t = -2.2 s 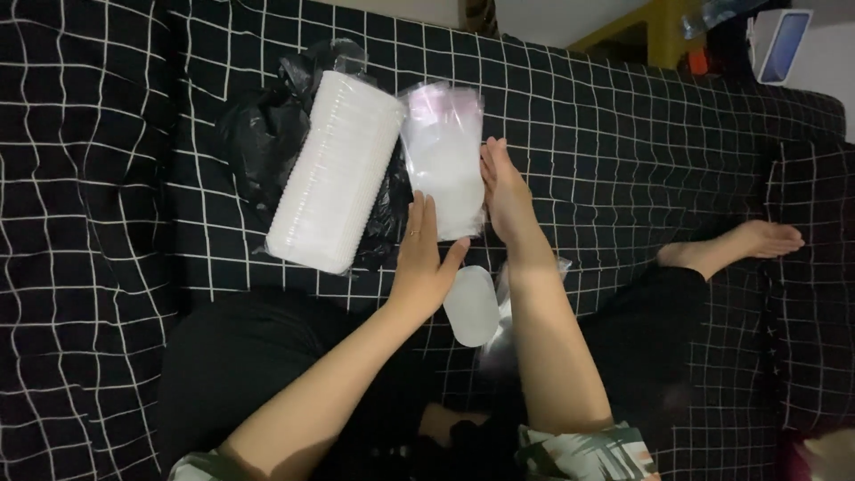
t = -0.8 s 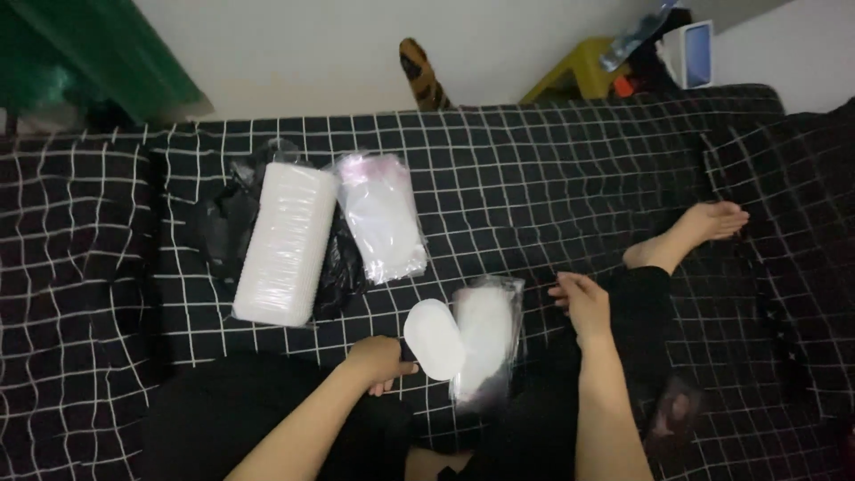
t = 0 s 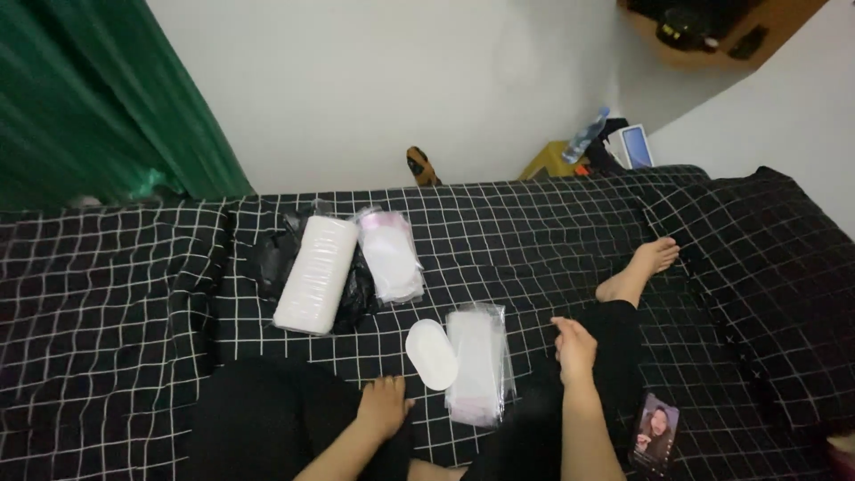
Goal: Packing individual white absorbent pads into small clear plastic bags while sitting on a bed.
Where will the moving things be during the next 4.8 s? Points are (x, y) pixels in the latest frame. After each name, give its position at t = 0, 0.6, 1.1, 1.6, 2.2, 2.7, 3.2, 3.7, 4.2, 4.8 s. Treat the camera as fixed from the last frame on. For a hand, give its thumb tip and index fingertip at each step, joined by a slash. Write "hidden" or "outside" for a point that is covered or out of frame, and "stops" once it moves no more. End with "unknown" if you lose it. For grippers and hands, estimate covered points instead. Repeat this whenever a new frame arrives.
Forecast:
left hand: (413, 400)/(399, 384) (412, 418)/(399, 411) (403, 431)/(397, 438) (411, 435)/(401, 438) (407, 449)/(399, 449) (415, 426)/(393, 452) (375, 380)/(386, 376) (347, 389)/(357, 380) (394, 376)/(397, 371) (416, 337)/(411, 315)
right hand: (559, 322)/(551, 320) (536, 362)/(529, 362) (487, 417)/(488, 416) (473, 415)/(485, 415) (478, 420)/(474, 417) (488, 422)/(483, 409) (537, 389)/(536, 377) (530, 346)/(528, 334) (493, 386)/(498, 375) (461, 387)/(481, 349)

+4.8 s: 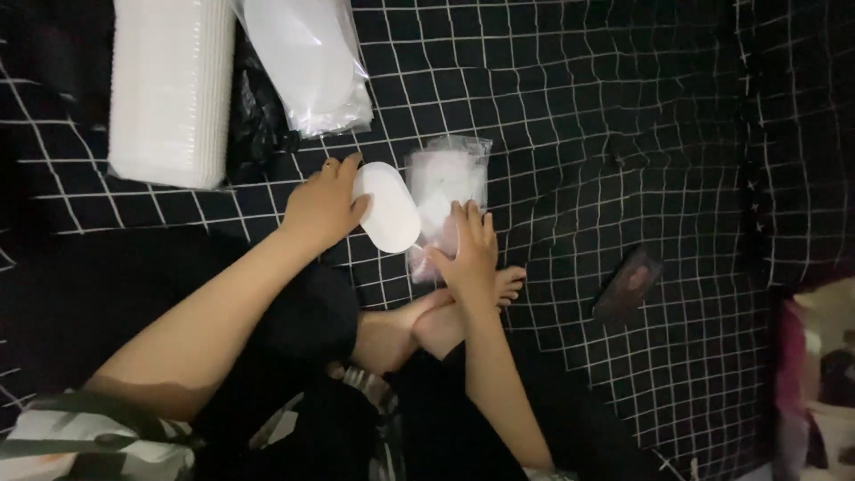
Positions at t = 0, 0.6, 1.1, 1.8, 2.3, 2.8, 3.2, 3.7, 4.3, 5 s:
small clear plastic bag: (449, 207) (503, 194) (440, 185) (402, 231) (395, 233) (402, 228) (408, 232) (396, 254) (407, 240) (392, 215)
left hand: (364, 198)/(355, 160) (400, 206)/(395, 184) (415, 271)/(423, 232) (387, 221)/(386, 175) (378, 218)/(380, 175) (371, 231)/(389, 190) (386, 248)/(391, 248) (387, 261)/(386, 263) (404, 245)/(387, 243) (393, 256)/(380, 266)
right hand: (427, 252)/(456, 203) (506, 219)/(503, 201) (439, 210)/(462, 178) (405, 242)/(456, 201) (386, 251)/(396, 241) (433, 264)/(471, 224) (450, 253)/(460, 237) (428, 253)/(433, 243) (452, 248)/(459, 242) (443, 248)/(472, 209)

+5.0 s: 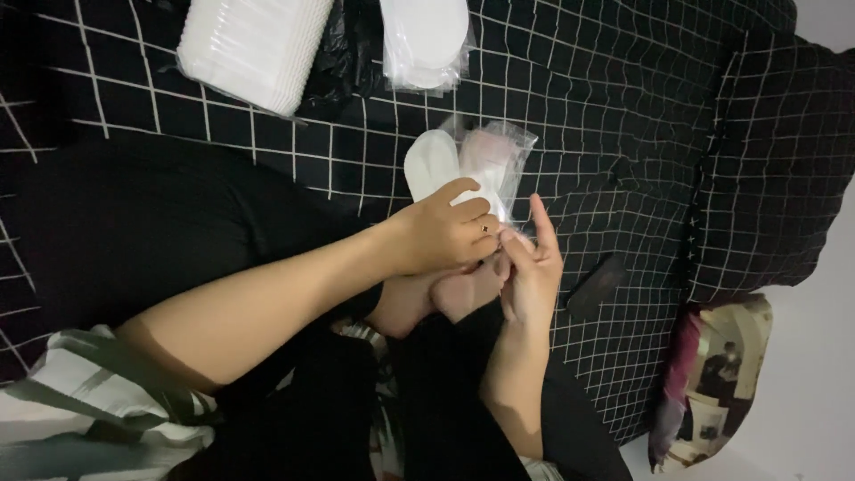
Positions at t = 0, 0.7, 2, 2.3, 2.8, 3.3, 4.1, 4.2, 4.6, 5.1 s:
small clear plastic bag: (481, 194) (524, 221) (531, 205) (530, 206) (522, 214) (522, 211) (518, 188) (518, 189) (520, 199) (516, 202)
left hand: (495, 233)/(476, 241) (483, 194)/(470, 146) (486, 170)/(491, 155) (488, 174)/(493, 159) (486, 188)/(489, 180) (481, 180)/(483, 184) (478, 167)/(475, 171) (479, 168)/(475, 171) (484, 181)/(481, 183) (478, 188)/(478, 190)
right hand: (507, 232)/(536, 202) (552, 242)/(605, 215) (560, 240)/(578, 229) (556, 246)/(553, 233) (567, 242)/(536, 217) (573, 243)/(542, 216) (592, 239)/(562, 205) (594, 239)/(564, 206) (562, 237)/(543, 213) (567, 238)/(547, 208)

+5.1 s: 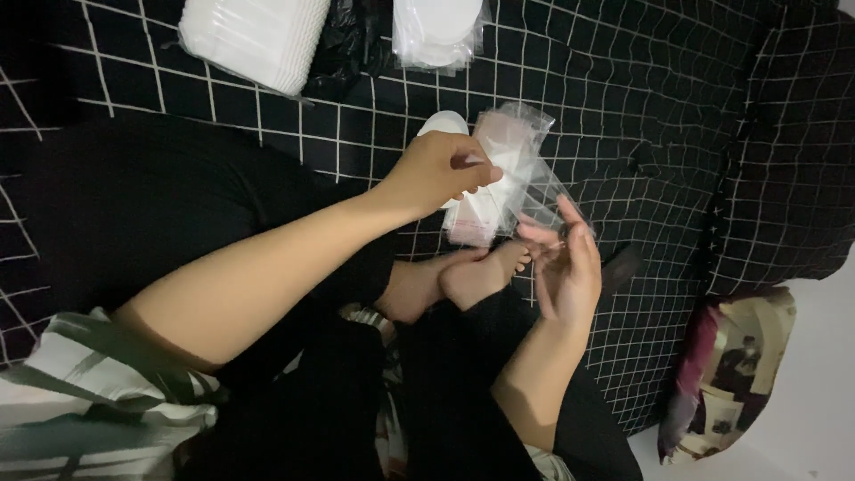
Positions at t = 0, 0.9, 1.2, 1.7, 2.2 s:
small clear plastic bag: (529, 190) (545, 140) stops
left hand: (490, 175)/(490, 177) (491, 121)/(477, 139) (488, 113)/(467, 131) (486, 112)/(482, 127) (487, 114)/(485, 125)
right hand: (583, 229)/(562, 197) (552, 217)/(561, 199) (428, 200)/(450, 176) (442, 179)/(475, 163) (446, 175)/(478, 158)

